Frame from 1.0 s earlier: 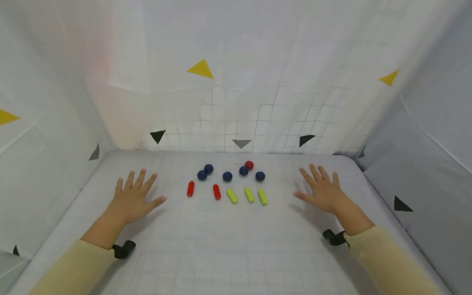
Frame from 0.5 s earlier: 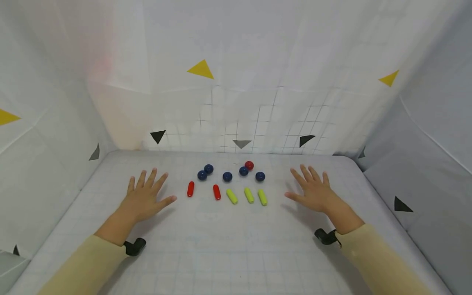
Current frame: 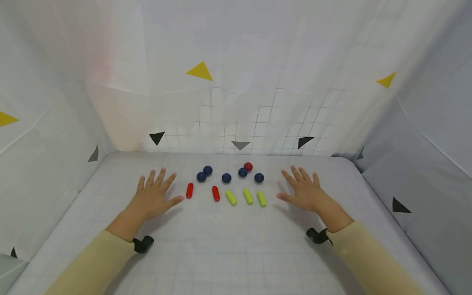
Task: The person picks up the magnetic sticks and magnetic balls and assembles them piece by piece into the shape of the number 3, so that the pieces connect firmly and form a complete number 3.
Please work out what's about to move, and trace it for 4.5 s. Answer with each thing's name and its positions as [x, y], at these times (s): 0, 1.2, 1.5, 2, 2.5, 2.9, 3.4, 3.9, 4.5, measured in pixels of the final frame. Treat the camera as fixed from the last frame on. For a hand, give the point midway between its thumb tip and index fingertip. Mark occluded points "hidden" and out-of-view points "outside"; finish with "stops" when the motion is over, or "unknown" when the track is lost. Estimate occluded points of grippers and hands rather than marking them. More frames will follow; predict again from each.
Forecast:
red magnetic stick: [190, 190] [190, 190] [190, 190] [190, 190] [190, 190] [190, 190] [191, 189] [195, 195] [204, 205]
blue magnetic ball: [259, 178] [259, 178] [259, 178] [259, 178] [259, 178] [259, 177] [260, 178] [265, 181] [261, 191]
left hand: [183, 186] [196, 186] [197, 186] [197, 186] [197, 187] [197, 189] [198, 191] [203, 195] [211, 205]

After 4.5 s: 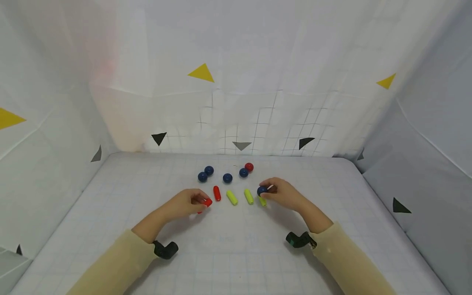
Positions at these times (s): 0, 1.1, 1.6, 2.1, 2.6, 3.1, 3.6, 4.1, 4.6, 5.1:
red magnetic stick: [205, 205] [224, 219] [231, 223] [235, 224] stops
blue magnetic ball: [262, 191] [255, 214] [252, 221] stops
left hand: [212, 205] [230, 218] [237, 222] [242, 224] [243, 224] [244, 224] [243, 223] [242, 223] [242, 223] [237, 217]
right hand: [265, 191] [258, 214] [256, 221] stops

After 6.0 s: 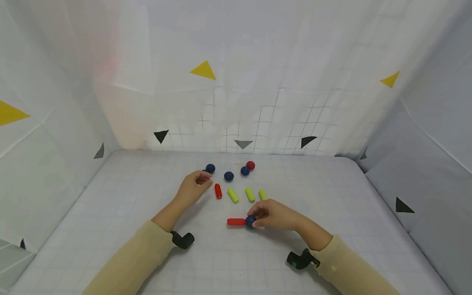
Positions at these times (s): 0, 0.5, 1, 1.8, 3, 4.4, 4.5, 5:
blue magnetic ball: [204, 174] [204, 174] [204, 174] [203, 174] [206, 194] [218, 220] stops
left hand: [216, 179] [209, 172] [209, 171] [209, 173] [212, 193] [224, 219] stops

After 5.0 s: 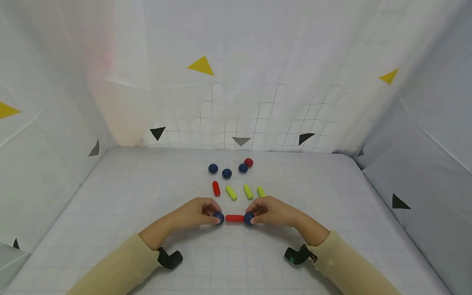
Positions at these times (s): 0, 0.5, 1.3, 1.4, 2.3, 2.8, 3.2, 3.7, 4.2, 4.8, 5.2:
lime green magnetic stick: [261, 193] [261, 193] [261, 193] [261, 193] [261, 193] [261, 195] [261, 195] [258, 197] [257, 199] [257, 202] [256, 203]
left hand: [225, 218] [226, 217] [226, 217] [226, 217] [226, 217] [228, 217] [229, 219] [230, 219] [233, 221] [237, 219] [237, 219]
right hand: [253, 218] [253, 218] [253, 218] [253, 218] [265, 195] [265, 191] [264, 194] [261, 196] [262, 196] [262, 200] [261, 202]

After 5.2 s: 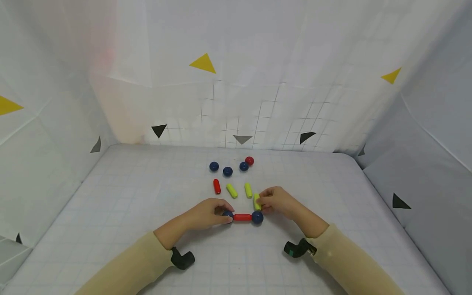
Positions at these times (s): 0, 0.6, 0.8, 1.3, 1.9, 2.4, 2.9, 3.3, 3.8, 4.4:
right hand: [262, 200] [261, 202] [260, 203] [264, 199] [262, 184] [260, 169] [256, 161] [255, 159] [253, 160] [258, 160]

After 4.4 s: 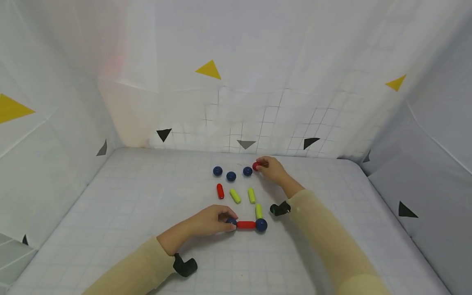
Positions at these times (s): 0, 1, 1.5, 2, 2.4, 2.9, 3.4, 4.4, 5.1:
red magnetic ball: [257, 166] [263, 180] [263, 189] [261, 195] [260, 196] [261, 197] [259, 197] stops
left hand: [241, 224] [242, 224] [244, 223] [250, 225] stops
right hand: [261, 165] [267, 178] [266, 187] [265, 193] [264, 195] stops

